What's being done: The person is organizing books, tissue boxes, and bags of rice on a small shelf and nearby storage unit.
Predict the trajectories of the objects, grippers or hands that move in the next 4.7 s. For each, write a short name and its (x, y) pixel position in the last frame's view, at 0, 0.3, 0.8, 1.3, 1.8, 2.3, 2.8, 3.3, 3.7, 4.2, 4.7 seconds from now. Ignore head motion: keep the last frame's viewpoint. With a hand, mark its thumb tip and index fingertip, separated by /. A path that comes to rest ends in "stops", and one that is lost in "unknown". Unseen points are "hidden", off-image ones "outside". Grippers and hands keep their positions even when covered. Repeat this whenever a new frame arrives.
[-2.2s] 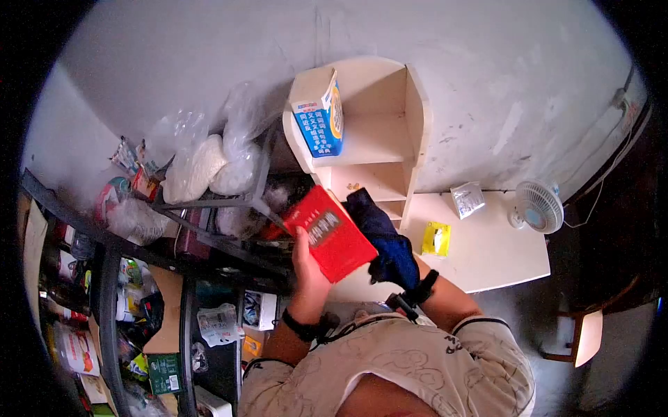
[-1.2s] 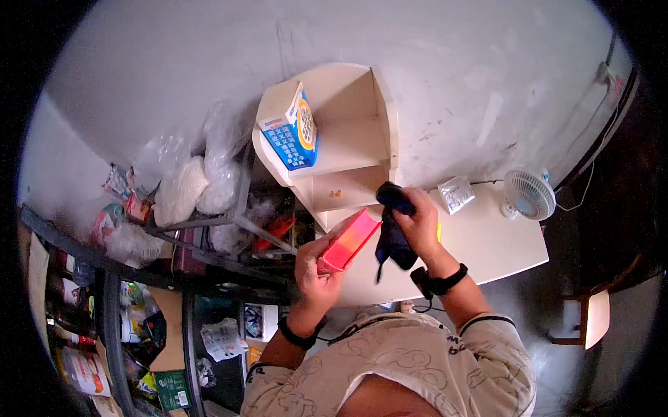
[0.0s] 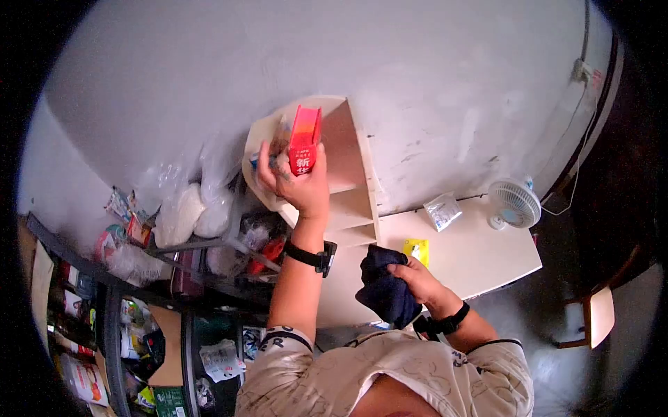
red Chinese dictionary: (305, 141) (292, 138) (297, 143) stops
dark blue cloth: (386, 285) (402, 282) (402, 279) (376, 285) (348, 213) (344, 225) (320, 230) (337, 229) (336, 232) (334, 234) (342, 224)
small orange object: (323, 217) (323, 217) (323, 217) (308, 218) (292, 220) (275, 221) hidden hidden hidden hidden hidden
left hand: (319, 144)/(289, 144) (308, 137)/(268, 142) (307, 159)/(257, 161) (324, 217)/(325, 212) (316, 231)/(316, 227) (263, 214)/(267, 207) (276, 192)/(272, 198) stops
right hand: (388, 265)/(375, 260) (405, 260)/(391, 255) (404, 258)/(392, 256) (378, 261)/(370, 262) (348, 227)/(352, 206) (336, 207)/(350, 187) (309, 212)/(306, 198) (337, 229)/(336, 208) (314, 207)/(313, 190) (317, 222)/(305, 213) (325, 188)/(324, 178)

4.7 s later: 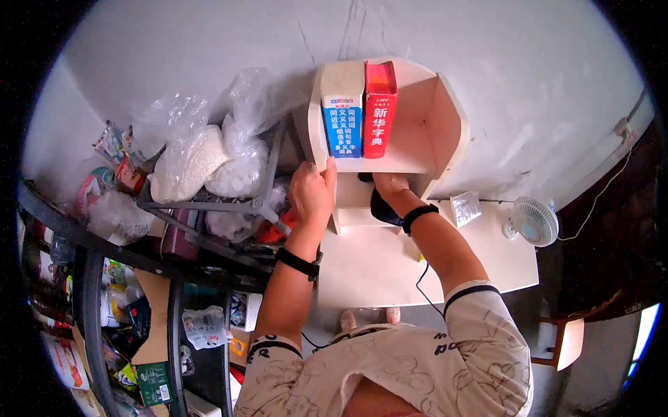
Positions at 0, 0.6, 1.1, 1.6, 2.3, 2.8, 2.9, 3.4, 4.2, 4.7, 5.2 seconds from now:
dark blue cloth: (383, 204) (394, 230) (345, 206) (396, 201) (418, 287) (370, 274) (347, 294) (363, 240) (473, 286) (405, 285) (455, 263)
left hand: (333, 157)/(319, 168) (333, 157)/(322, 166) (331, 157)/(323, 163) (332, 158)/(320, 167) (337, 172)/(317, 170) (313, 321)/(310, 322) (304, 327)/(304, 329) (288, 328)/(292, 330) (336, 292)/(340, 294) (379, 261)/(380, 259) (386, 212)/(381, 206)
right hand: (372, 161)/(373, 149) (392, 214)/(393, 210) (354, 196)/(357, 170) (394, 210)/(386, 196) (419, 279)/(413, 267) (367, 282)/(358, 269) (348, 305)/(334, 299) (363, 253)/(361, 239) (461, 299)/(464, 293) (417, 299)/(412, 290) (459, 280)/(460, 268)

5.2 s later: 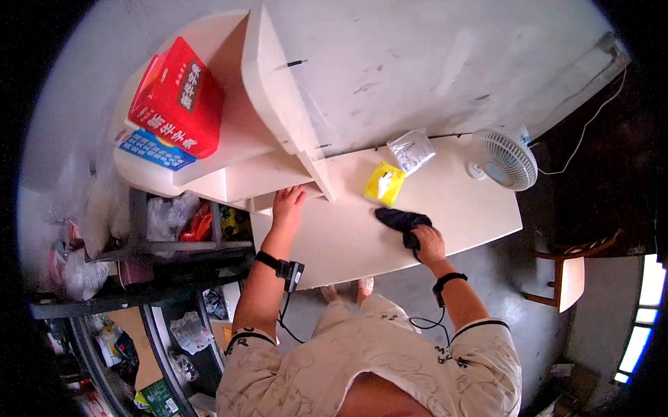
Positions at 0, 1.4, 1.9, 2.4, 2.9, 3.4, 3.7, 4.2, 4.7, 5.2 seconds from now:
yellow tissue pack: (384, 183) (192, 155) (193, 131) (195, 154) (195, 154) (195, 154) (195, 154) (195, 154) hidden hidden
clear bag of rice: (99, 214) (99, 214) (99, 214) (99, 214) (98, 213) (98, 210) (89, 222) (44, 236) (83, 299) (96, 314)
left hand: (297, 186)/(292, 179) (201, 283)/(197, 271) (168, 278)/(164, 267) (109, 273)/(100, 265) (129, 285)/(121, 277) (124, 292)/(121, 285) (129, 295)/(126, 287) (118, 297)/(117, 281) (66, 300)/(55, 285) unknown
right hand: (414, 242)/(413, 229) (219, 196)/(216, 192) (197, 172)/(186, 145) (88, 244)/(89, 216) (66, 229)/(71, 180) (55, 193)/(63, 188) (39, 196)/(44, 198) unknown

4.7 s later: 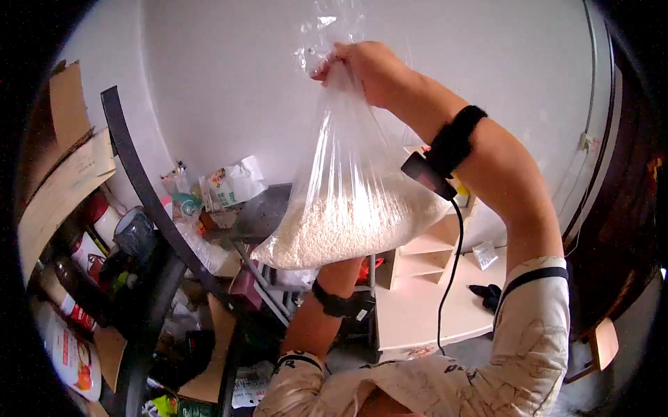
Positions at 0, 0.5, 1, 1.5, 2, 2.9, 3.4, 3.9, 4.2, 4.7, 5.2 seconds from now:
clear bag of rice: (347, 214) (364, 227) (394, 262) (402, 278) (501, 338) (584, 337) (614, 297) (620, 280) (618, 276) (616, 280) (616, 282)
right hand: (330, 51)/(317, 67) (383, 66)/(373, 72) (404, 78)/(396, 86) (414, 86)/(403, 94) (605, 162)/(596, 172) (645, 301)/(636, 262) (645, 305)/(632, 287) (642, 291)/(629, 288) stops

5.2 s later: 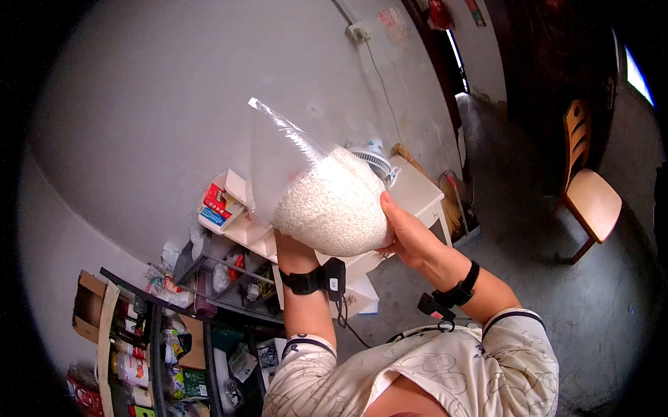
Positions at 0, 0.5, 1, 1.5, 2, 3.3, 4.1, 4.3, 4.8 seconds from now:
clear bag of rice: (329, 200) (326, 208) (320, 213) (322, 214) (322, 211) (401, 201) (392, 239) (382, 229) (334, 283)
left hand: (268, 197)/(289, 183) (276, 210)/(296, 192) (273, 216)/(292, 195) (274, 214)/(295, 194) (277, 210)/(299, 188) (363, 167)/(372, 168) (346, 205)/(345, 202) (339, 223)/(337, 215) (309, 245)/(312, 247)
right hand: (383, 189)/(363, 198) (379, 200)/(367, 195) (374, 206)/(363, 196) (372, 210)/(362, 195) (372, 217)/(364, 195) (475, 175)/(442, 171) (392, 209)/(379, 212) (400, 216)/(385, 223) (365, 228)/(365, 231)

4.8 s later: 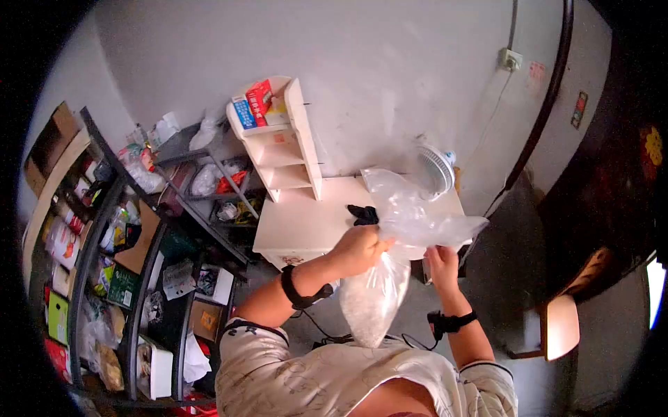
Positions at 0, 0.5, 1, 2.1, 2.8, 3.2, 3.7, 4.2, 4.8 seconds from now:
clear bag of rice: (376, 287) (325, 270) (314, 239) (330, 213) (325, 209) (328, 208) (327, 213) (322, 215) (316, 215)
left hand: (392, 240)/(387, 241) (335, 228)/(329, 236) (319, 215)/(313, 220) (320, 198)/(320, 202) (314, 205)/(314, 203) (321, 203)/(323, 197) (322, 207)/(325, 203) stops
right hand: (430, 245)/(426, 247) (340, 219)/(324, 210) (340, 207)/(329, 203) (316, 212)/(314, 216) (318, 203)/(310, 201) (322, 201)/(323, 208) (322, 207)/(328, 207) (328, 205)/(332, 207) (323, 205)/(327, 210)

